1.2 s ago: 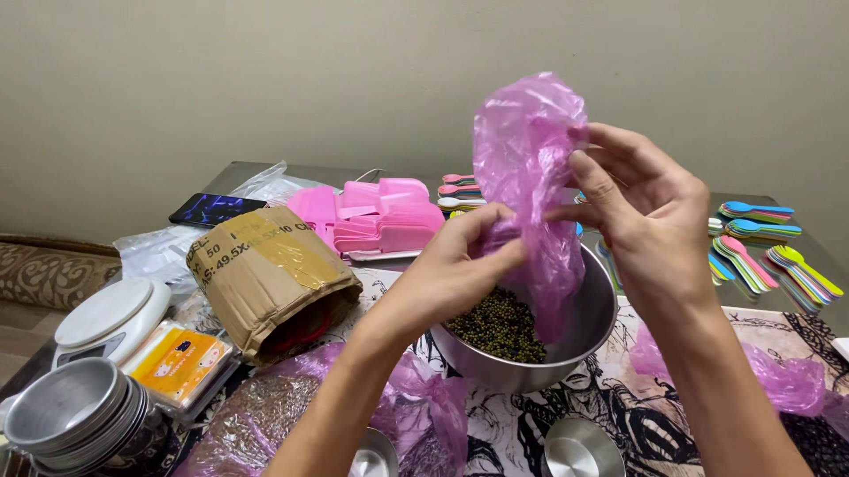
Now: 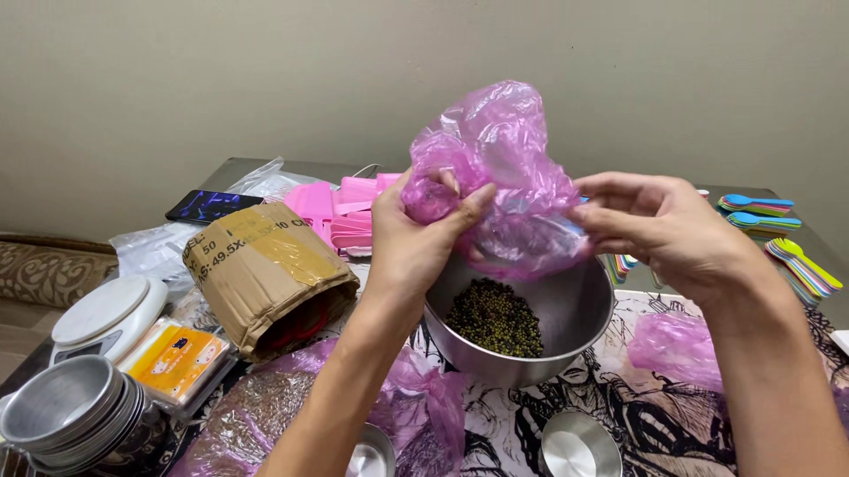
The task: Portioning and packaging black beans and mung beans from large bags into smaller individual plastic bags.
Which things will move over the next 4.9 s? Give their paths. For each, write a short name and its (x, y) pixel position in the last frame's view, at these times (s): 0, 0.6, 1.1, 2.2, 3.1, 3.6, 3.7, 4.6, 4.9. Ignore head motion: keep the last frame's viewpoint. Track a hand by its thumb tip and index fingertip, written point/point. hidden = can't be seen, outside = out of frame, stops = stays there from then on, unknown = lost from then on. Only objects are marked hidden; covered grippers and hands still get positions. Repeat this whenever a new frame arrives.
empty pink plastic bag: (497, 179) (490, 194) (493, 194) (482, 192) (484, 187) (482, 190) (482, 190) (479, 197) (485, 200)
left hand: (492, 192)/(464, 195) (476, 195)/(457, 202) (478, 202)/(474, 198) (512, 217)/(503, 229) (506, 212)/(495, 181) (510, 222)/(501, 185) (509, 224)/(500, 186) (512, 241)/(508, 205) (526, 242)/(511, 207)
right hand: (573, 220)/(558, 201) (553, 202)/(542, 177) (531, 249)/(529, 144) (536, 196)/(546, 160) (527, 219)/(531, 161) (534, 219)/(521, 169) (534, 220)/(521, 169) (513, 233)/(514, 186) (520, 230)/(518, 190)

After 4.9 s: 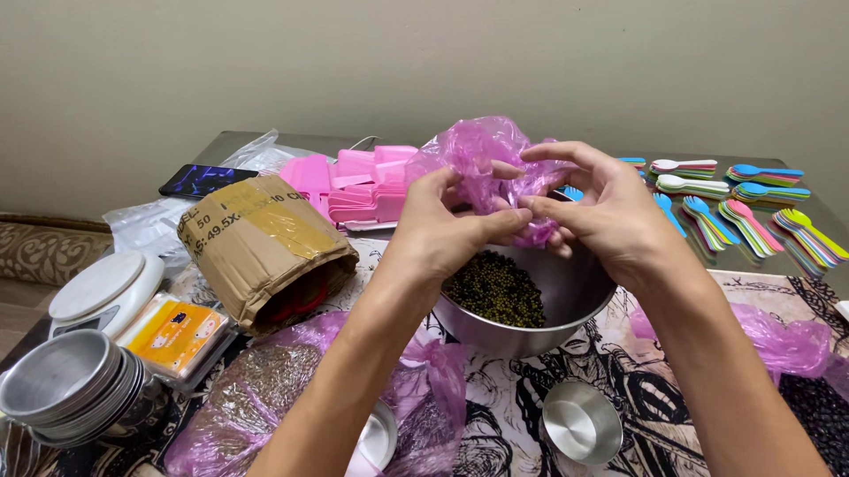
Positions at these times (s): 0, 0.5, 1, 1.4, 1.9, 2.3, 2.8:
empty pink plastic bag: (486, 170) (487, 164) (495, 169) (485, 150) (478, 44) (544, 97) (470, 122)
left hand: (528, 212)/(513, 176) (501, 201)/(502, 168) (499, 191)/(502, 162) (393, 99)/(428, 154) outside/(324, 6) (482, 177)/(468, 47) (528, 124)/outside
right hand: (522, 201)/(520, 158) (538, 198)/(532, 143) (528, 203)/(531, 143) (577, 184)/(559, 137) (691, 96)/(682, 29) (717, 92)/(704, 67) (543, 202)/(611, 8)

